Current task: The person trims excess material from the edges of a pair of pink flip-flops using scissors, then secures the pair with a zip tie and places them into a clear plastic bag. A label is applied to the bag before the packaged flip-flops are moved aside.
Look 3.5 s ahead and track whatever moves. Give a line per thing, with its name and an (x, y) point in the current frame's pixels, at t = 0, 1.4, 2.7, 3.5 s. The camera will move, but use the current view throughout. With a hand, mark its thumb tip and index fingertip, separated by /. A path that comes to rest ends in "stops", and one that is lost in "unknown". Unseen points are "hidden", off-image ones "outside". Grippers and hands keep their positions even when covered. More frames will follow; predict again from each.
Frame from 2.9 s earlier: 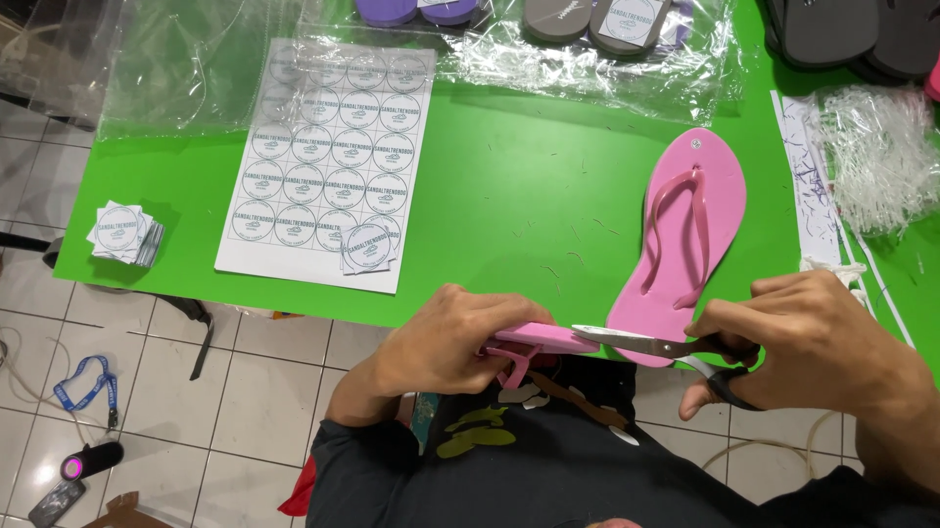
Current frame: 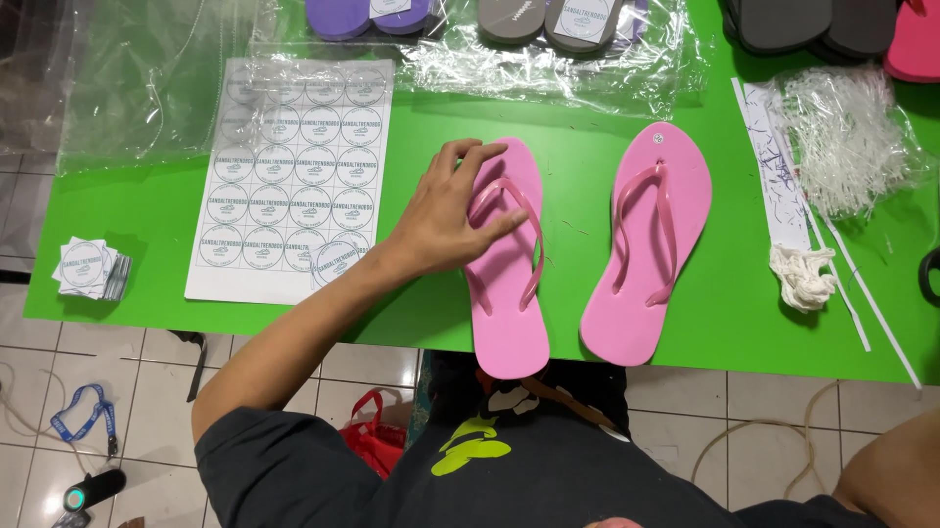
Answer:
black-handled scissors: (931, 257) outside stops
left hand: (520, 215)/(507, 153) (562, 263)/(572, 221) (873, 209)/(874, 206) (837, 184)/(866, 188)
right hand: (843, 259)/(868, 218) (863, 226)/(874, 216) (870, 231)/(891, 237) outside

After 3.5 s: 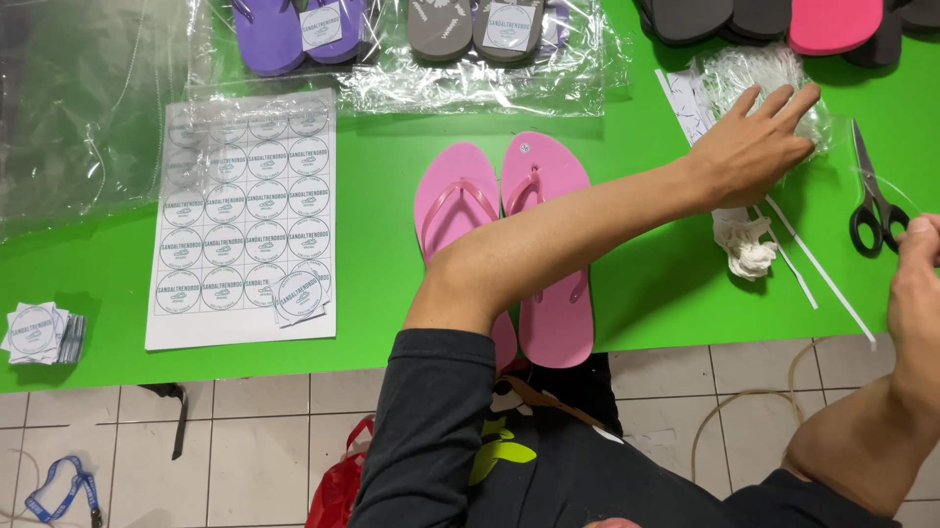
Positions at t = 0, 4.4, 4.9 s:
black-handled scissors: (872, 197) (849, 200) (568, 295)
thin clear zip tie: (893, 186) (471, 230) (476, 234)
left hand: (766, 156)/(792, 157) (463, 227)/(465, 222) (465, 239)/(444, 202)
right hand: (925, 221)/(900, 239) (838, 212)/(832, 190) (567, 330)/(583, 287)

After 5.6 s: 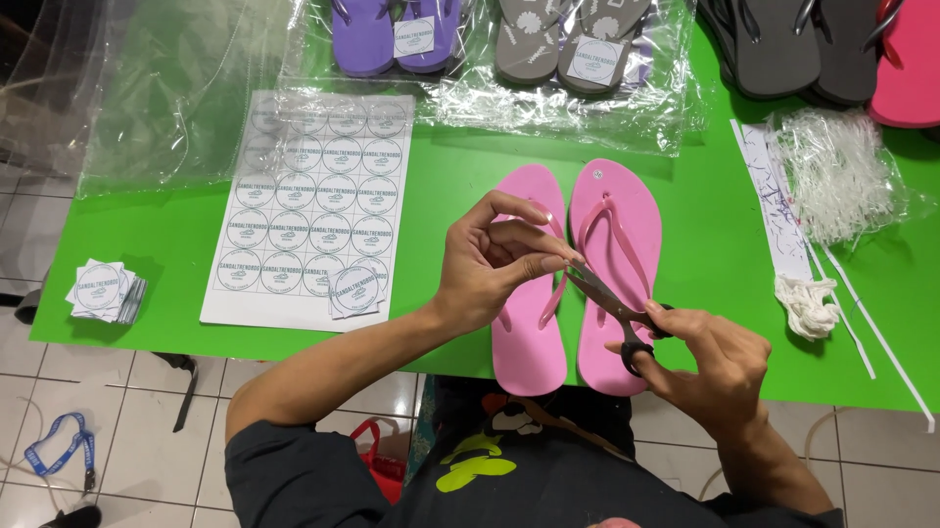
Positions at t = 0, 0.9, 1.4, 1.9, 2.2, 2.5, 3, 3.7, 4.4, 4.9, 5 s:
black-handled scissors: (620, 312) (625, 309) (626, 315) (622, 313) (630, 313) (641, 315) (640, 314) (623, 320) (627, 324) (656, 305) (690, 273)
thin clear zip tie: (574, 263) (570, 264) (577, 266) (568, 270) (573, 272) (574, 273) (566, 271) (569, 280) (573, 290) (565, 276) (560, 267)
left hand: (564, 264)/(547, 227) (560, 268)/(525, 238) (562, 272)/(538, 232) (558, 271)/(530, 239) (562, 276)/(533, 240) (564, 279)/(543, 243) (562, 278)/(550, 244) (565, 288)/(564, 245) (564, 290)/(555, 255) (559, 278)/(562, 254) (556, 269)/(559, 255)
right hand: (629, 342)/(654, 315) (627, 329)/(648, 314) (632, 349)/(656, 315) (625, 338)/(652, 314) (644, 329)/(656, 316) (655, 335)/(664, 314) (657, 336)/(664, 315) (639, 333)/(652, 318) (644, 335)/(663, 323) (667, 328)/(690, 306) (680, 312)/(720, 276)

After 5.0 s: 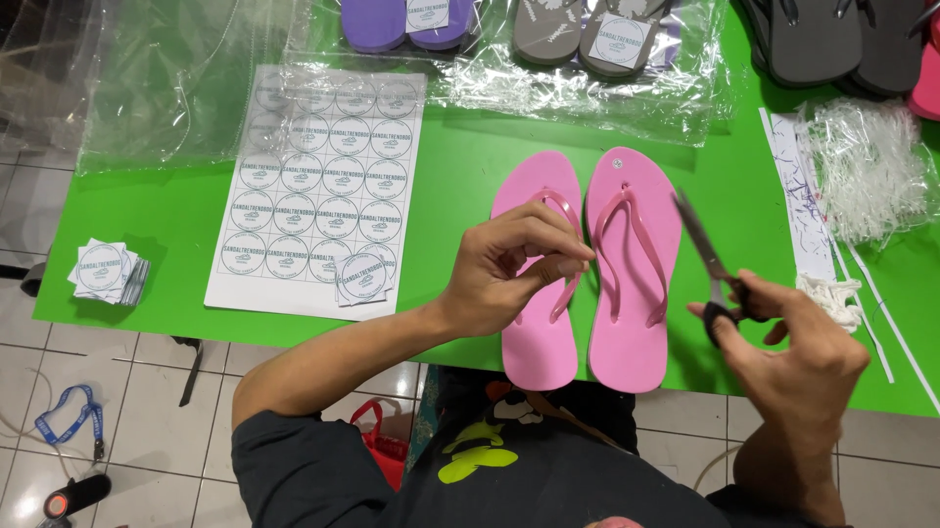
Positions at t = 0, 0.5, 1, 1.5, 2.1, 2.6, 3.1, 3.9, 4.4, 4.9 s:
pink flip-flop with size sticker: (632, 268) (632, 268) (632, 268) (632, 268) (630, 249) stops
black-handled scissors: (715, 271) (734, 262) (732, 268) stops
thin clear zip tie: (585, 265) (538, 234) (538, 252) (579, 256) (579, 248) (590, 236) (589, 248) (590, 265) (588, 254) (586, 267)
left hand: (580, 266)/(585, 253) (507, 239)/(515, 226) (504, 289)/(505, 287) (530, 278)/(540, 274) (559, 253)/(568, 246) (587, 237)/(592, 213) (589, 245)/(584, 221) (584, 258)/(594, 256) (587, 255)/(586, 217) (588, 262)/(582, 219)
right hand: (700, 311)/(746, 276) (722, 308)/(767, 270) (737, 313)/(757, 270) (656, 280)/(643, 256) (632, 245)/(636, 235) (615, 236)/(611, 227) (604, 244)/(605, 247) (607, 253)/(617, 265) (607, 249)/(609, 247) (602, 262)/(607, 261)

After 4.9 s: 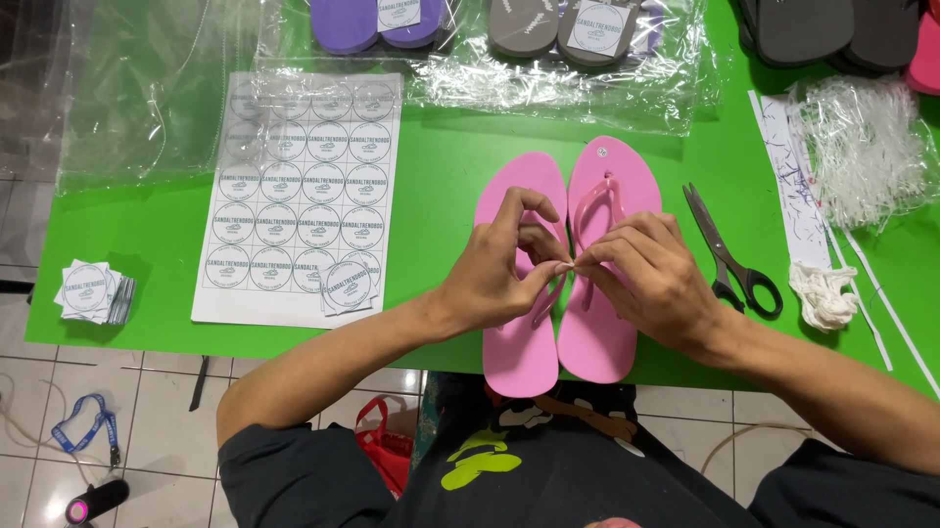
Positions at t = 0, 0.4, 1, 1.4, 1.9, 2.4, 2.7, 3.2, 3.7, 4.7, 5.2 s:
clear plastic bag: (159, 85) (159, 85) (159, 85) (159, 85) (146, 70) (142, 70) (86, 53) (515, 74) (578, 91) (588, 101) (593, 102)
left hand: (566, 265)/(557, 221) (549, 261)/(573, 240) (489, 224)/(507, 177) (522, 224)/(521, 167) (151, 44)/(98, 30) (115, 84)/(43, 34) outside outside outside (503, 198)/(507, 202) (492, 176)/(505, 189)
right hand: (582, 263)/(587, 262) (602, 247)/(612, 227) (638, 237)/(642, 191) (608, 240)/(629, 196) (610, 241)/(624, 205) (613, 238)/(626, 198) (630, 227)/(648, 187) (684, 184)/(772, 105) (681, 206)/(675, 222) (597, 293)/(594, 285) (580, 262)/(566, 247)

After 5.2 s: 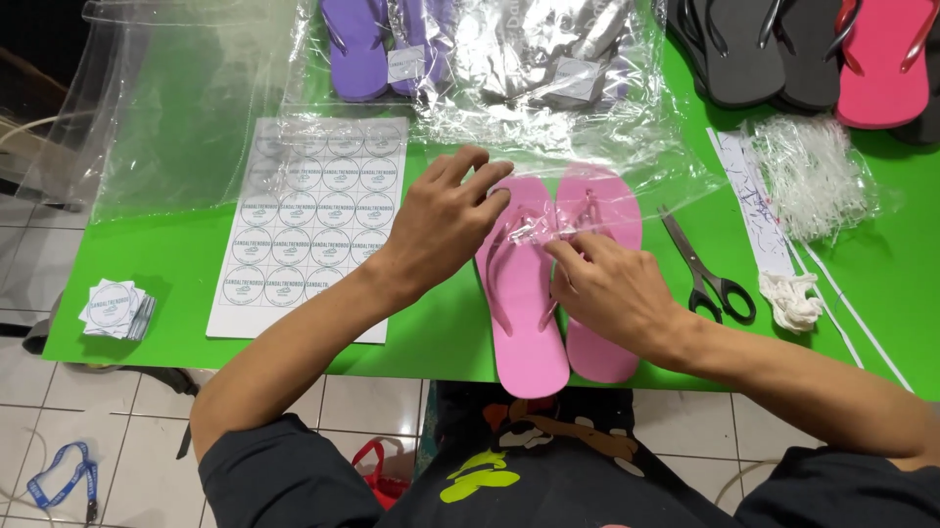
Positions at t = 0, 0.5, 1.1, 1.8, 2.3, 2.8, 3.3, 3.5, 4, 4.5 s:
pink flip-flop without sticker: (523, 285) (591, 405) (551, 263) (544, 195) (519, 152) (524, 152) (521, 154) (520, 161) (520, 230) (513, 233)
pink flip-flop with size sticker: (601, 273) (668, 370) (617, 245) (605, 189) (594, 136) (608, 143) (596, 133) (599, 147) (593, 215) (582, 215)
clear plastic bag: (566, 117) (552, 118) (537, 105) (552, 101) (567, 125) (583, 156) (571, 164) (563, 178) (554, 232) (547, 232)
left hand: (487, 186)/(498, 197) (474, 195)/(525, 161) (464, 221)/(536, 168) (481, 223)/(561, 190) (476, 234)/(568, 226) (580, 343)/(574, 321) (614, 389)/(603, 313) (614, 402)/(618, 329) (600, 455)/(601, 382) (595, 458)/(616, 366)
right hand: (566, 263)/(553, 249) (643, 381)/(622, 354) (588, 226)/(569, 208) (584, 170)/(573, 144) (563, 143)/(552, 116) (557, 121)/(550, 117) (561, 135)/(550, 120) (566, 146)/(551, 121) (560, 219)/(547, 192) (571, 303)/(543, 235)

